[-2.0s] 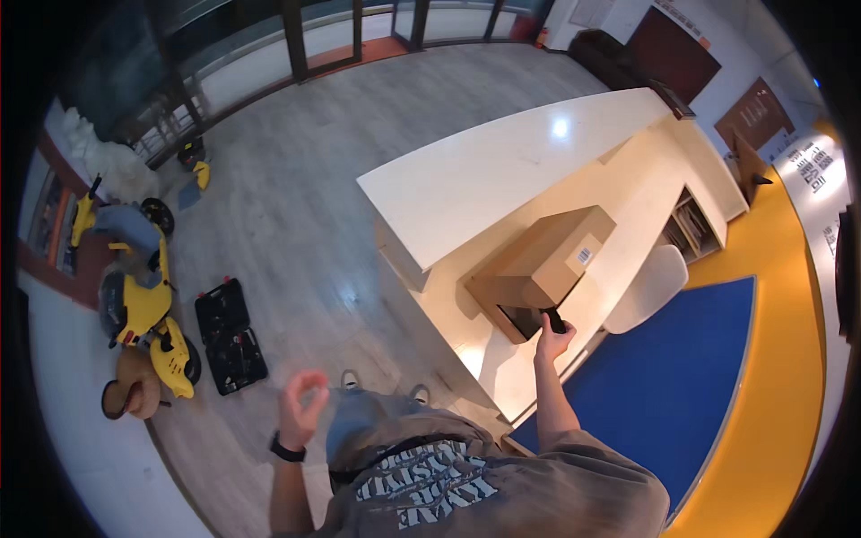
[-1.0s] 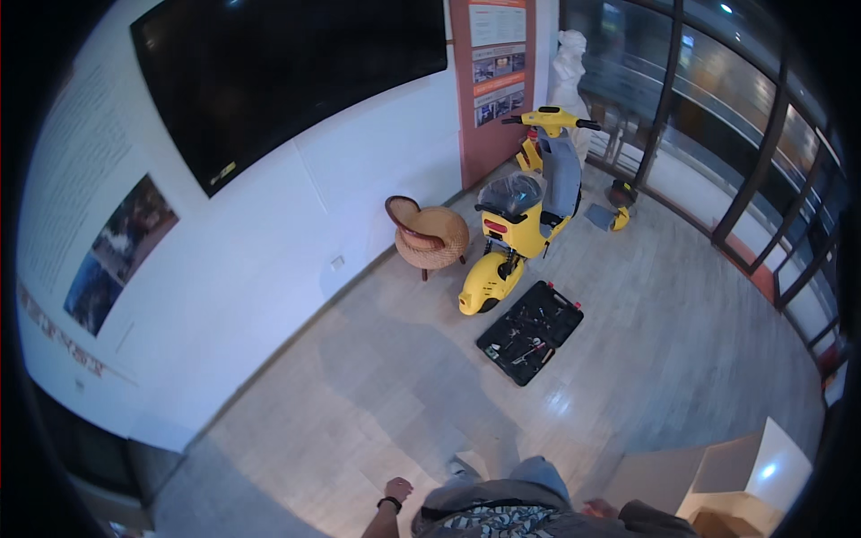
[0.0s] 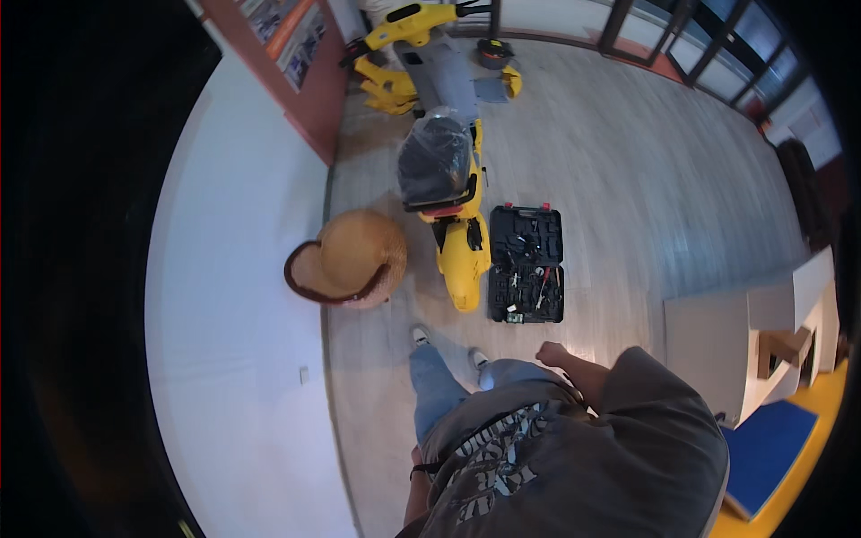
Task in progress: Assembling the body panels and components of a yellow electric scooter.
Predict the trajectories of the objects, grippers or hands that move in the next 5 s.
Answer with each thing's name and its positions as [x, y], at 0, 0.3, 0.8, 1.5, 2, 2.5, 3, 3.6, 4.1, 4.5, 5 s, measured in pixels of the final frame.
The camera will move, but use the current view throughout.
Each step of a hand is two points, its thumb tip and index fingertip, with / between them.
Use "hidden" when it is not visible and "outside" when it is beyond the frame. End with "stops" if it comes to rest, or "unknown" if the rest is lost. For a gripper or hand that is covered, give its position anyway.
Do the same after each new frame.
black cordless drill: [522, 250] [522, 250] [522, 250] [531, 262] [537, 244] [568, 247] [563, 440] [566, 483] [633, 458] [715, 354] [727, 227]
small wicker chair: [354, 257] [354, 257] [354, 257] [354, 257] [354, 257] [346, 255] [347, 269] [353, 308] [413, 387] [529, 335] [599, 189]
left hand: [430, 442]/[428, 441] [375, 408]/[377, 410] [362, 356]/[356, 357] [331, 319]/[325, 316] [326, 332]/[319, 324] [338, 343]/[329, 314] [329, 324]/[329, 321] [323, 330]/[308, 320] [367, 380]/[352, 368] [497, 331]/[479, 323] [588, 182]/[572, 177]
right hand: [536, 355]/[542, 357] [535, 361]/[537, 364] [520, 308]/[517, 312] [521, 281]/[525, 289] [525, 272]/[534, 273] [578, 280]/[574, 275] [584, 452]/[577, 452] [559, 488]/[554, 485] [608, 459]/[604, 457] [690, 366]/[684, 361] [714, 242]/[708, 240]

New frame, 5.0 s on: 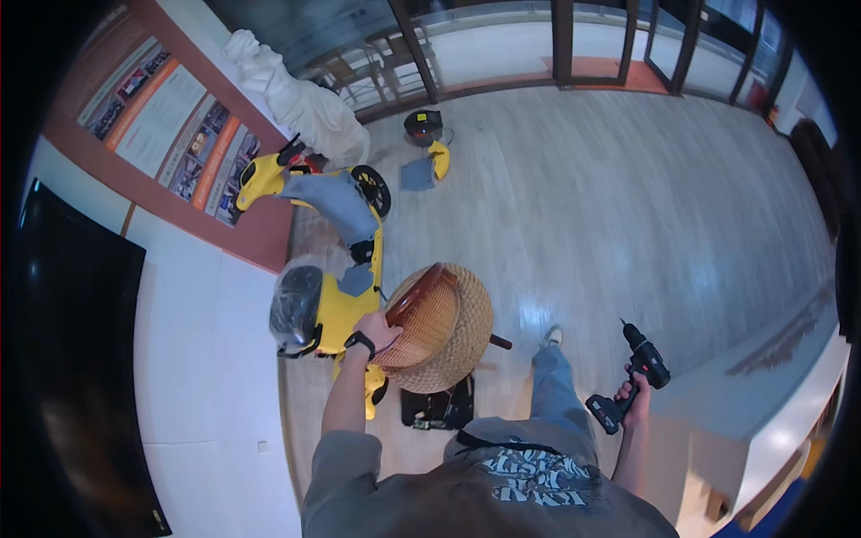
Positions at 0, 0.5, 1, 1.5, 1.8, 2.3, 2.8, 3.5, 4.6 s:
black cordless drill: [642, 366] [634, 178] [558, 102] [505, 96] [483, 95] [430, 146] [405, 166] [388, 156] [376, 160]
small wicker chair: [433, 327] [450, 223] [457, 235] [482, 264] [500, 266] [441, 236] [441, 236] hidden hidden
left hand: [400, 329]/[387, 323] [443, 230]/[429, 232] [492, 244]/[485, 245] [539, 259]/[532, 269] [563, 250]/[562, 259] [442, 200]/[448, 210] [407, 226]/[406, 237] [380, 212]/[381, 220] [355, 200]/[328, 210]
right hand: [636, 373]/[629, 368] [632, 184]/[626, 188] [558, 103]/[557, 111] [509, 97]/[509, 103] [485, 95]/[488, 100] [427, 148]/[431, 148] [402, 169]/[405, 171] [391, 158]/[384, 163] [379, 163]/[374, 169]

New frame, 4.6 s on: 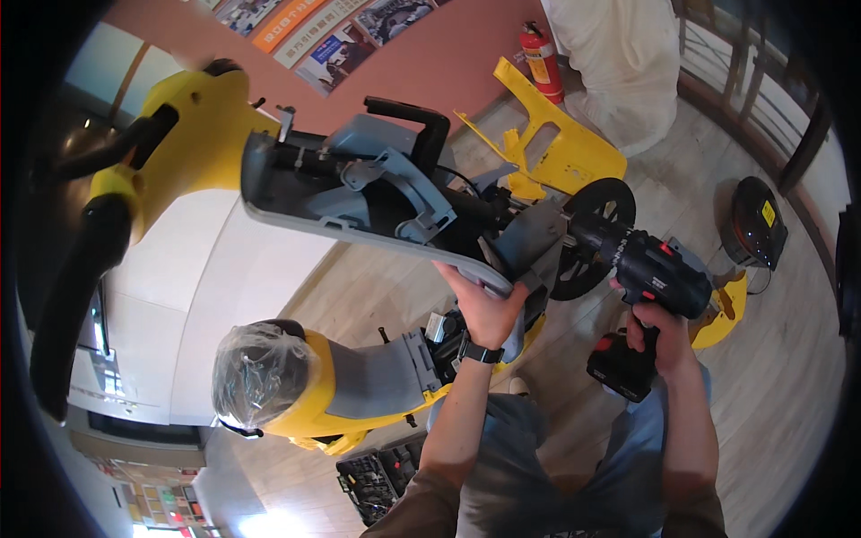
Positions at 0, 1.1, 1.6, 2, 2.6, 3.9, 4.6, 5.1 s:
black cordless drill: [651, 276] [630, 256] [632, 255] [671, 231] [754, 257] [718, 246] [607, 249] [639, 253]
small gray plastic bracket: [404, 191] [405, 183] [382, 154] [432, 208] [659, 302] hidden [687, 289] [687, 289]
left hand: [519, 286]/[436, 256] [420, 221]/[392, 210] [393, 197]/[366, 189] [409, 300]/[386, 293] [641, 361]/[632, 330] [543, 294]/[541, 318] [476, 256]/[408, 236] [459, 261]/[409, 258]
right hand: [644, 304]/[623, 285] [629, 290]/[590, 276] [635, 290]/[586, 270] [660, 247]/[637, 232] [743, 257]/[734, 254] [713, 268]/[682, 242] [601, 282]/[572, 264] [633, 276]/[615, 276]

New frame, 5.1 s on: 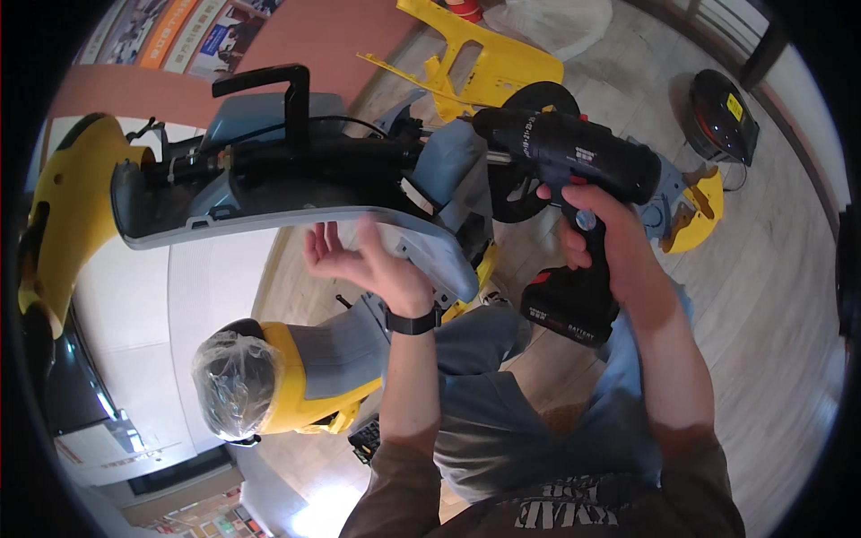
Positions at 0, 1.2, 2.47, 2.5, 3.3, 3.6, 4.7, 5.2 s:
black cordless drill: [576, 161] [576, 162] [562, 196] [561, 198] [549, 195] stops
left hand: [364, 217]/[315, 228] [539, 212]/[553, 208] [579, 216]/[592, 228] [581, 216]/[593, 228] [591, 237]/[592, 229] stops
right hand: [573, 191]/[552, 194] [588, 190]/[592, 207] [574, 208]/[571, 218] [573, 207]/[573, 216] [560, 207]/[555, 219] [559, 211]/[552, 228] stops

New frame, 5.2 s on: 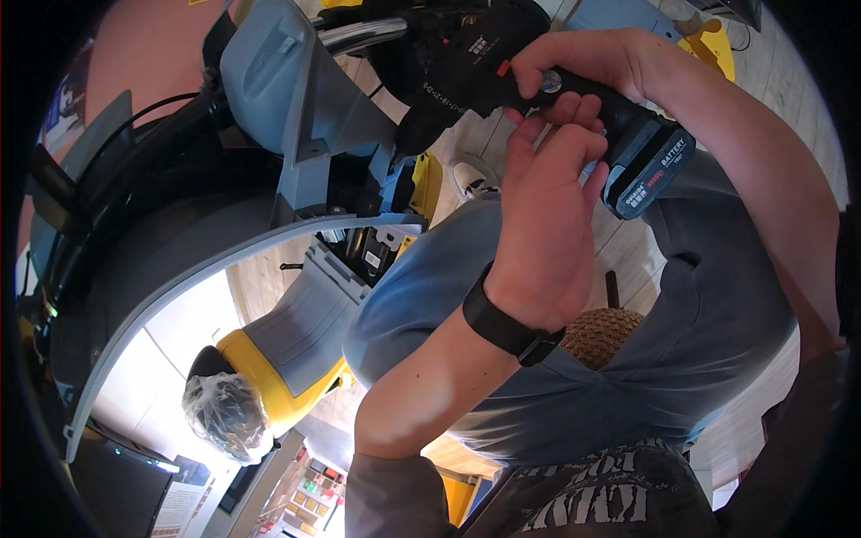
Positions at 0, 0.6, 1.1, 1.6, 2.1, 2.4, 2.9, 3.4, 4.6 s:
black cordless drill: [484, 65] [488, 58] [512, 21] hidden outside outside outside hidden hidden
left hand: [587, 136]/[576, 109] [504, 134]/[518, 126] [392, 158]/[400, 141] [390, 148]/[389, 146] [390, 152]/[390, 158] [390, 154]/[389, 160] [390, 159]/[389, 162] [390, 155]/[390, 160] [405, 146]/[402, 145]
right hand: [524, 91]/[518, 115] [529, 90]/[525, 115] [541, 58]/[532, 86] [754, 45]/[676, 46] [664, 19]/[626, 27] [643, 2]/[603, 14] outside outside outside

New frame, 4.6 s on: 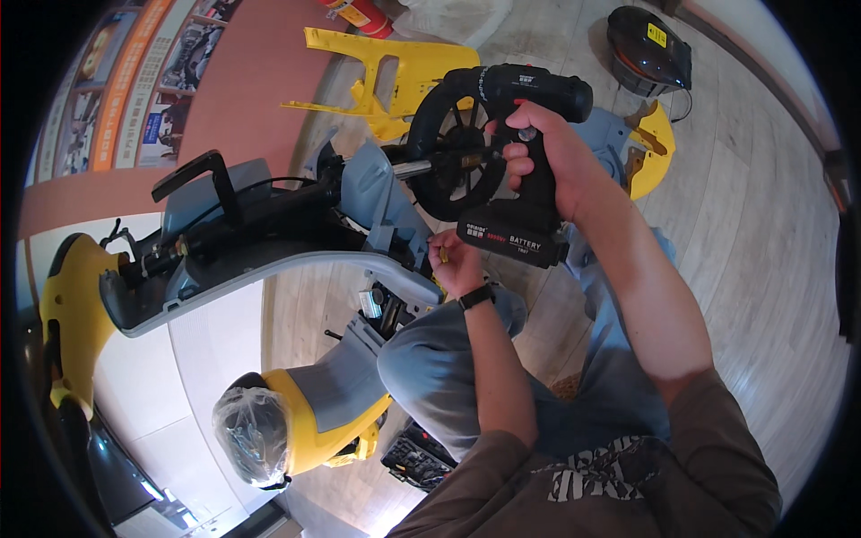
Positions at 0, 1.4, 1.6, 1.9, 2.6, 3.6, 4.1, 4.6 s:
black cordless drill: [527, 97] [641, 47] [596, 70] [563, 91] [544, 110] [528, 115] [532, 112] [528, 131]
left hand: [428, 242]/[426, 240] [505, 431]/[508, 432] [489, 460]/[491, 456] [389, 440]/[399, 444] [353, 240]/[280, 262] [342, 235]/[268, 265] [332, 247]/[265, 265] [363, 275]/[339, 281]
right hand: [513, 116]/[495, 126] [633, 29]/[611, 36] [602, 63]/[587, 64] [572, 89]/[547, 97] [530, 136]/[520, 144] [517, 149]/[511, 152] [517, 146]/[512, 149] [519, 162]/[510, 173]

